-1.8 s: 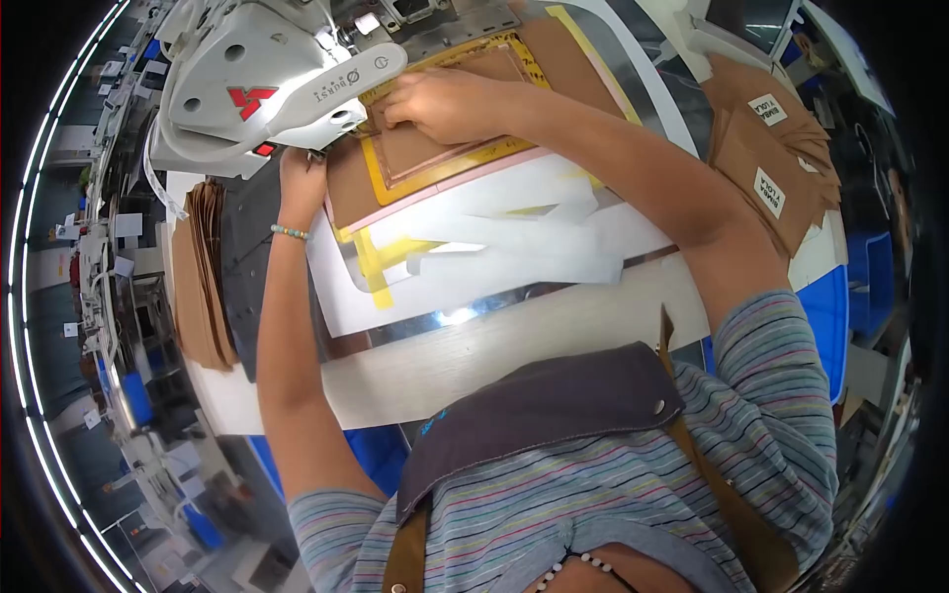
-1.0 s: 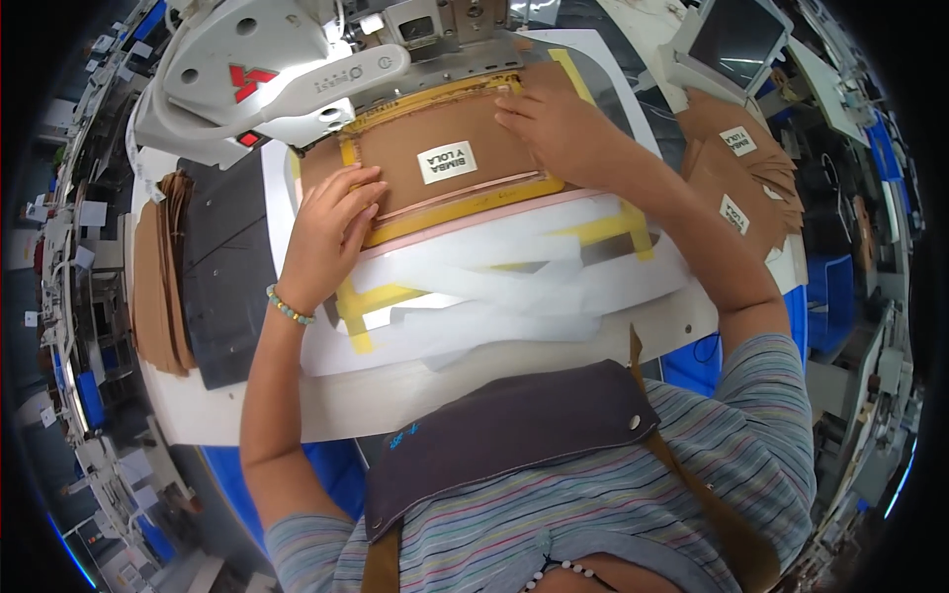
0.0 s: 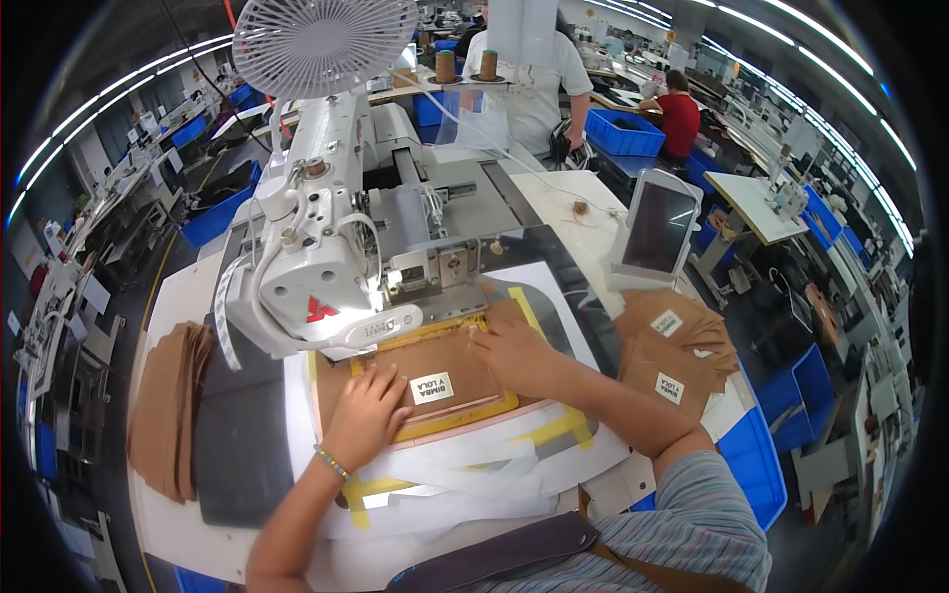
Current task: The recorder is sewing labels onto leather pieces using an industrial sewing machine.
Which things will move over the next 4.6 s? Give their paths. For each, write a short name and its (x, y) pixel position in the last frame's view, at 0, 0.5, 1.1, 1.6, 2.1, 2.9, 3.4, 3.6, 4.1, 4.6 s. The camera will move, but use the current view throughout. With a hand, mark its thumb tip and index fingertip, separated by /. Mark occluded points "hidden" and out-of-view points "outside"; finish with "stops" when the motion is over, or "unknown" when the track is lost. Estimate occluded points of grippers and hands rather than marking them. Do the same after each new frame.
brown leather panel with labelled pocket: (427, 378) (415, 379) (380, 386) (353, 393) (347, 395) (342, 395) (341, 386) (341, 384) (335, 361) (336, 350)
bunch of white backing strips: (460, 482) (460, 482) (460, 482) (460, 482) (460, 482) (460, 482) (460, 482) (460, 482) (460, 482) (383, 446)
left hand: (407, 411)/(401, 380) (412, 408)/(403, 378) (412, 406)/(407, 376) (397, 402)/(391, 374) (336, 416)/(341, 391) (371, 439)/(382, 411) (370, 437)/(381, 404) (370, 430)/(378, 399) (370, 394)/(373, 368) (351, 380)/(355, 357)
right hand: (493, 365)/(476, 349) (480, 363)/(462, 350) (448, 367)/(426, 356) (422, 374)/(400, 364) (478, 367)/(457, 358) (414, 434)/(391, 424) (421, 420)/(397, 411) (428, 389)/(410, 381) (437, 365)/(426, 357) (413, 456)/(385, 444)

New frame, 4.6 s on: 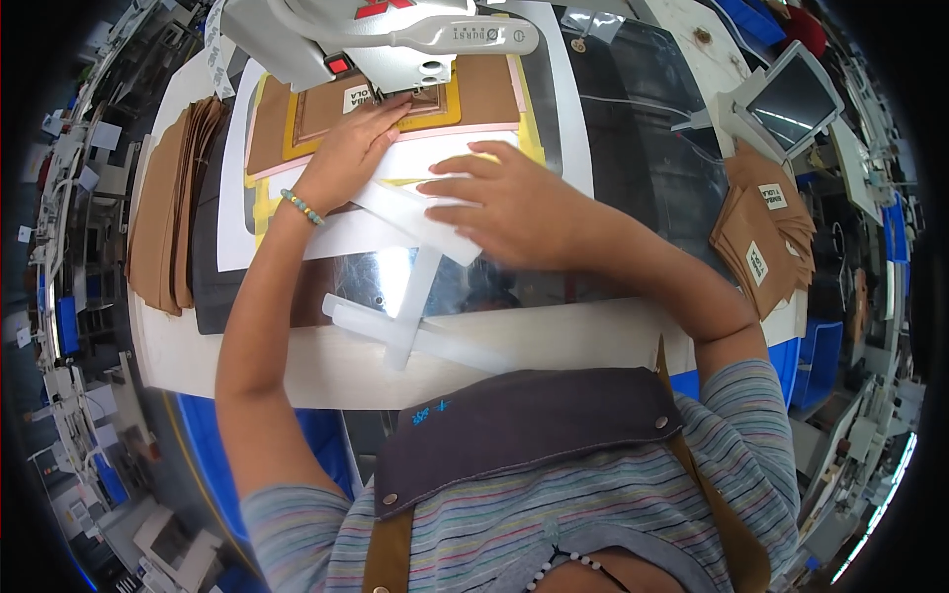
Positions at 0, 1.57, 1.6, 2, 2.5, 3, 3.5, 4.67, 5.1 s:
brown leather panel with labelled pocket: (378, 101) (506, 82) stops
translucent white backing strip: (423, 338) (472, 343) (473, 342) (475, 342) (523, 210) (558, 169) (539, 164) (508, 168) (509, 173)
bunch of white backing strips: (423, 219) (548, 192) (553, 181) (514, 167) (571, 167) (566, 152) (541, 151) (507, 154) (512, 160)
left hand: (394, 134)/(403, 108) (458, 355)/(450, 332) (459, 356)/(453, 334) (448, 358)/(449, 348) (521, 226)/(534, 180) (510, 205)/(535, 139) (489, 196)/(508, 164) (458, 200)/(463, 155) (436, 207)/(418, 140)
right hand: (463, 236)/(429, 215) (596, 188)/(594, 183) (609, 159)/(603, 157) (526, 155)/(522, 142) (660, 189)/(663, 158) (624, 190)/(638, 143) (595, 197)/(595, 154) (555, 218)/(554, 154) (572, 231)/(609, 163)

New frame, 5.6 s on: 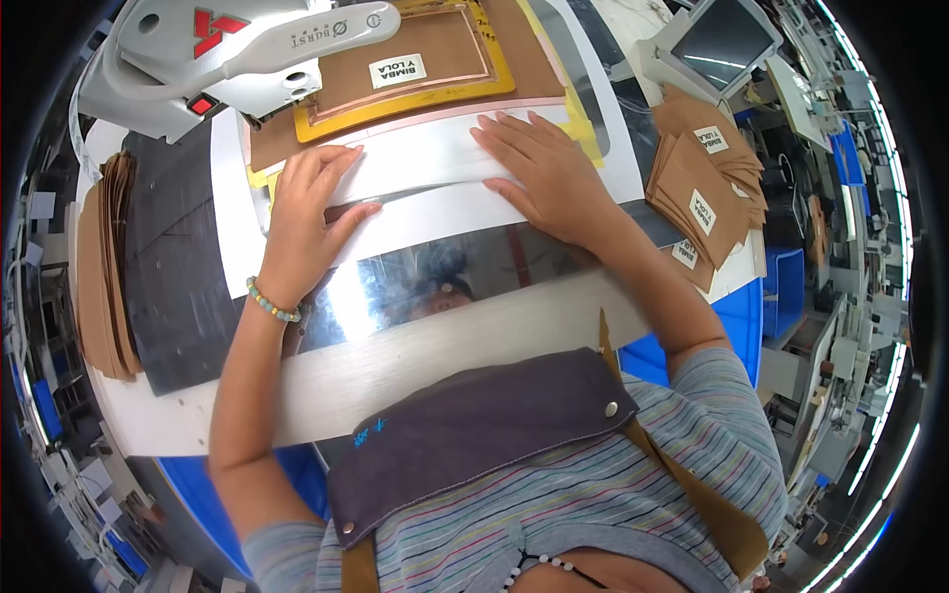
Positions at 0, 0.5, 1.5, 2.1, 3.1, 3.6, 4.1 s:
brown leather panel with labelled pocket: (400, 67) (400, 67) (400, 67) (399, 72) (216, 471) (248, 491) (248, 491)
bunch of white backing strips: (418, 156) (416, 148) (399, 155) (378, 163) (388, 150) (388, 150) (367, 166)
left hand: (368, 209)/(362, 147) (359, 193)/(342, 152) (242, 134)/(224, 119) (259, 117)/(252, 108) (234, 530)/(223, 528) (231, 527)/(231, 551) (250, 522)/(261, 518)
right hand: (488, 186)/(475, 132) (502, 154)/(493, 119) (492, 158)/(481, 125) (391, 177)/(376, 150) (399, 133)/(391, 116) (387, 148)/(387, 131) (381, 151)/(390, 139)

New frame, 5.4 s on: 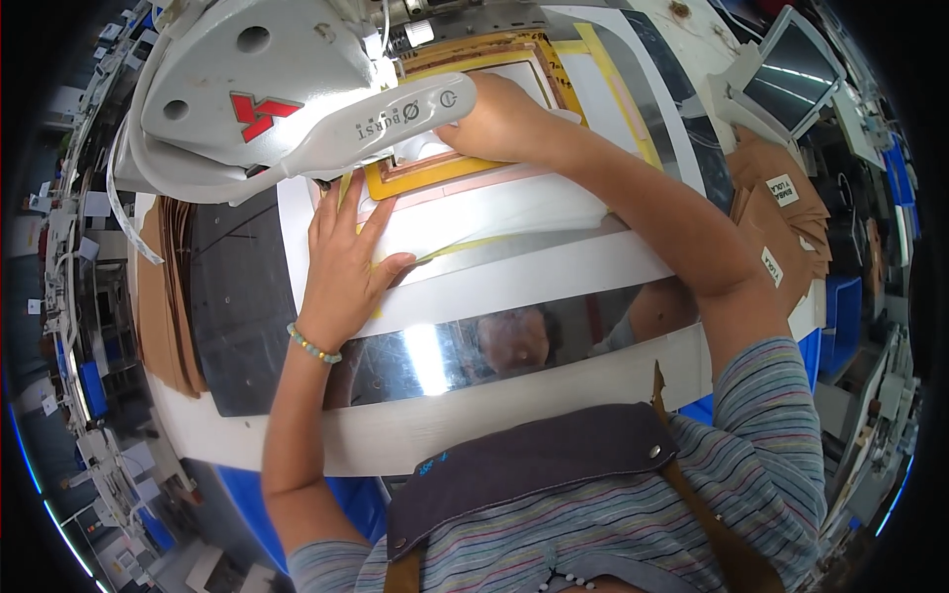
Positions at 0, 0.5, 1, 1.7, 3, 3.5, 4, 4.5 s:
white backing strip: (430, 145) (425, 144) (469, 120) (478, 113) (464, 90) (475, 106) stops
left hand: (415, 256)/(391, 198) (442, 249)/(393, 181) (431, 236)/(389, 174) (428, 234)/(391, 180) (445, 221)/(405, 181) (174, 256)/(169, 253) (168, 276)/(172, 275) (150, 293)/(151, 288)
right hand: (439, 125)/(434, 123) (441, 137)/(438, 136) (495, 107)/(491, 99) (561, 116)/(555, 120) (428, 137)/(428, 137) (540, 133)/(523, 128) (533, 142)/(522, 139) (535, 145)/(524, 141)

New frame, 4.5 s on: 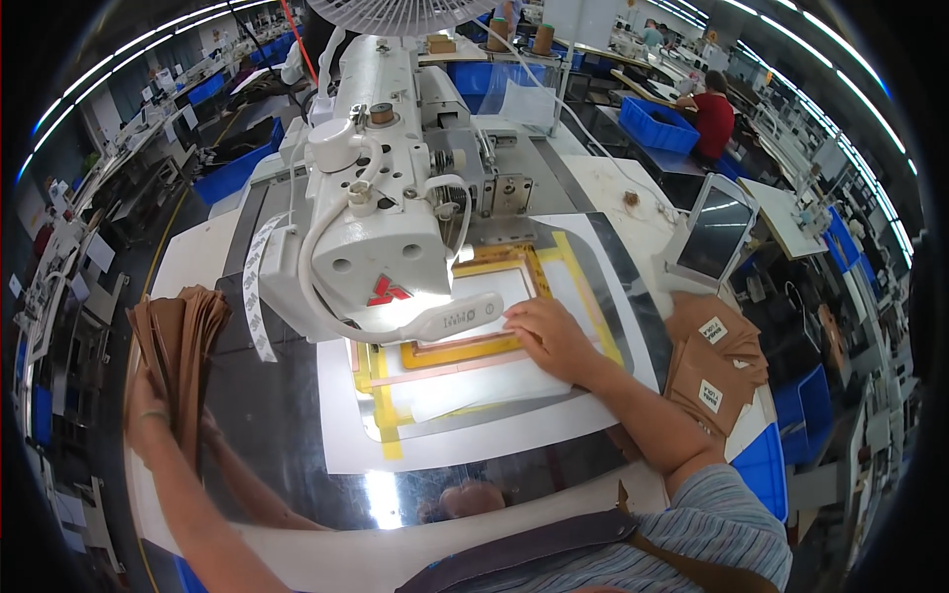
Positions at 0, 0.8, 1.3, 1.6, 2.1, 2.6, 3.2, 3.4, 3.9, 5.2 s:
plain brown leather panel: (151, 363) (160, 345) (165, 334) (69, 271) (279, 389) (281, 386) (342, 358) (439, 324) (477, 312) (465, 317)
left hand: (148, 375)/(149, 371) (171, 278)/(164, 276) (125, 305)/(113, 304) (102, 317)/(97, 271) (318, 414)/(345, 382) (246, 479)/(245, 462) (246, 425)/(250, 401) (304, 389)/(312, 368) (364, 389)/(374, 370) (372, 396)/(364, 362)
right hand: (521, 333)/(512, 330) (488, 333)/(484, 332) (491, 334)/(484, 334) (511, 331)/(502, 328) (462, 400)/(454, 391) (385, 374)/(382, 373) (445, 373)/(452, 375) (538, 357)/(535, 356) (591, 347)/(586, 331) (587, 360)/(578, 328)

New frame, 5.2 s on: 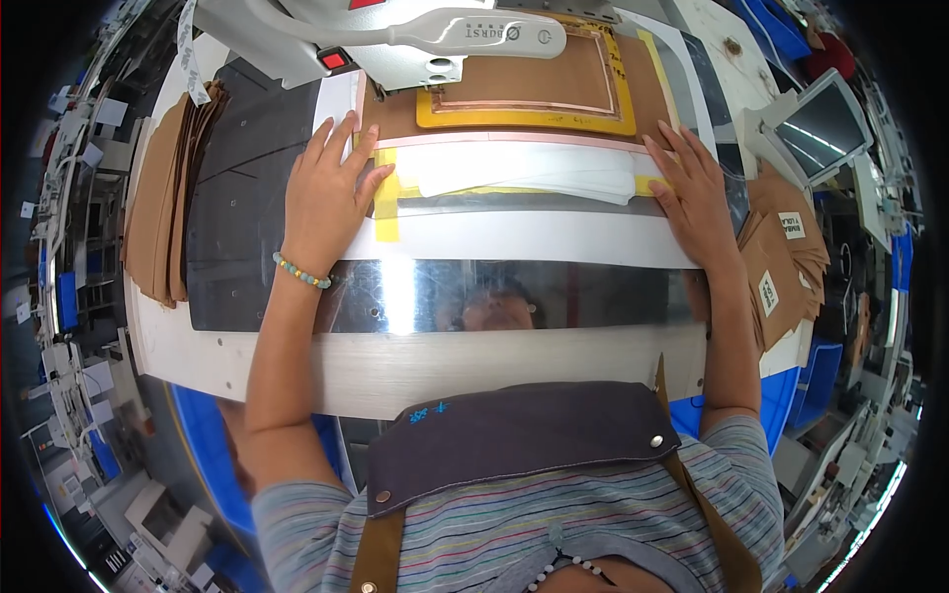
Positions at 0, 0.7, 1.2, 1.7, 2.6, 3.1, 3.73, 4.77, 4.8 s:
plain brown leather panel: (512, 89) (533, 83) stops
small brown pocket piece with label: (768, 283) (768, 283) (762, 275) (692, 116) (499, 74) (495, 74) (503, 84) (510, 62) (511, 63)
left hand: (380, 170)/(374, 130) (362, 168)/(368, 129) (358, 171)/(368, 132) (358, 172)/(363, 125) (413, 95)/(437, 75) (423, 73)/(444, 52) (397, 75)/(407, 55) (379, 88)/(388, 65) (378, 86)/(388, 64)
right hand: (652, 182)/(649, 142) (644, 176)/(646, 139) (759, 281)/(762, 289) (696, 123)/(698, 114) (490, 65)/(495, 64) (492, 72)/(494, 69) (470, 99)/(438, 102) stops

